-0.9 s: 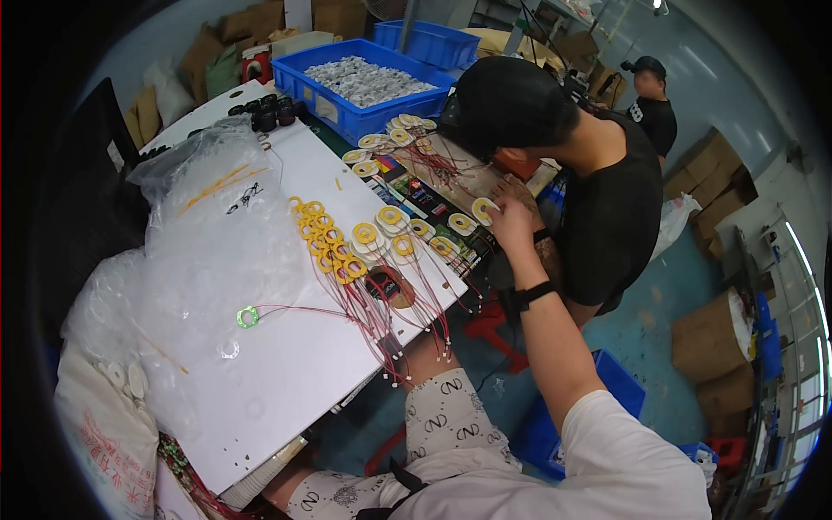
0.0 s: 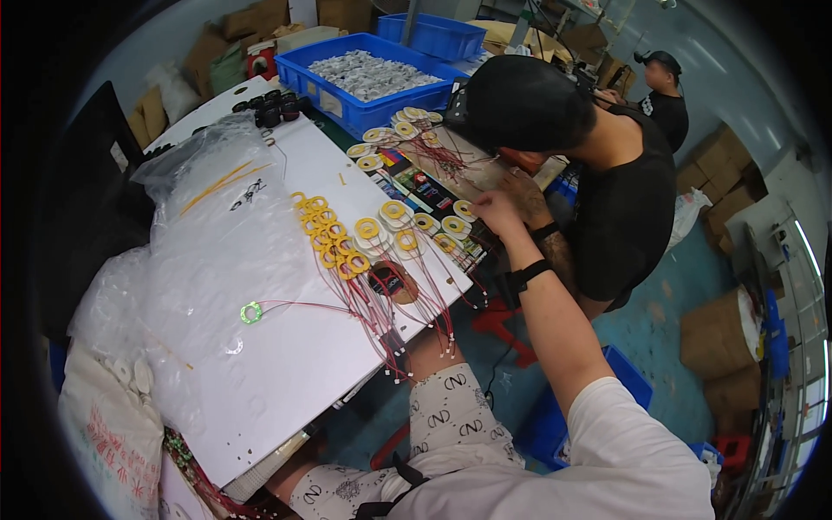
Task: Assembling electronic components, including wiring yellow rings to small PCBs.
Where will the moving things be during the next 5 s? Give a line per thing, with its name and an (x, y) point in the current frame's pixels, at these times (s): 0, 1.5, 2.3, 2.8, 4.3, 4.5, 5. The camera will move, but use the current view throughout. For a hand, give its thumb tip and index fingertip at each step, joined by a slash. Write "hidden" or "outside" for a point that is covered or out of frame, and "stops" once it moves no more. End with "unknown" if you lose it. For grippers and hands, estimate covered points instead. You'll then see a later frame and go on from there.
green and yellow ring PCB with red wires: (252, 312) (252, 312) (252, 312) (209, 336) (324, 444) (324, 440) (321, 466)
clear plastic ring: hidden (264, 397) (256, 432) (277, 443) (322, 455) (326, 454) (324, 465)
right hand: (468, 209)/(476, 206) (264, 402)/(263, 384) (278, 317)/(272, 304) (238, 337)/(237, 332) (341, 439)/(347, 444) (345, 439)/(343, 435) (350, 459)/(332, 448)

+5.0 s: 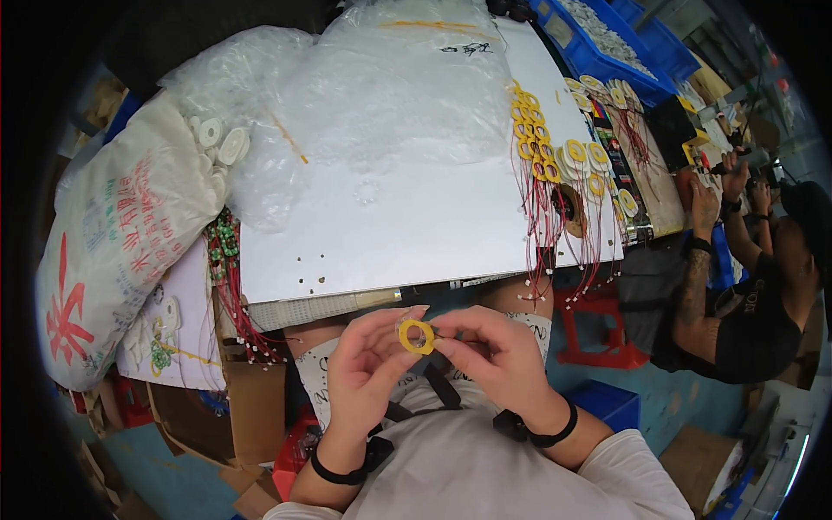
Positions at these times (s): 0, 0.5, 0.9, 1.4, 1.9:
clear plastic ring: (412, 338) (412, 348) (409, 354) hidden hidden
left hand: (414, 354)/(401, 311) (420, 364)/(402, 330) (419, 370)/(398, 332) (418, 366)/(394, 331) (390, 341)/(388, 332)
right hand: (446, 346)/(438, 324) (455, 344)/(451, 337) (443, 350)/(440, 349) (438, 349)/(440, 347) (423, 347)/(426, 345)

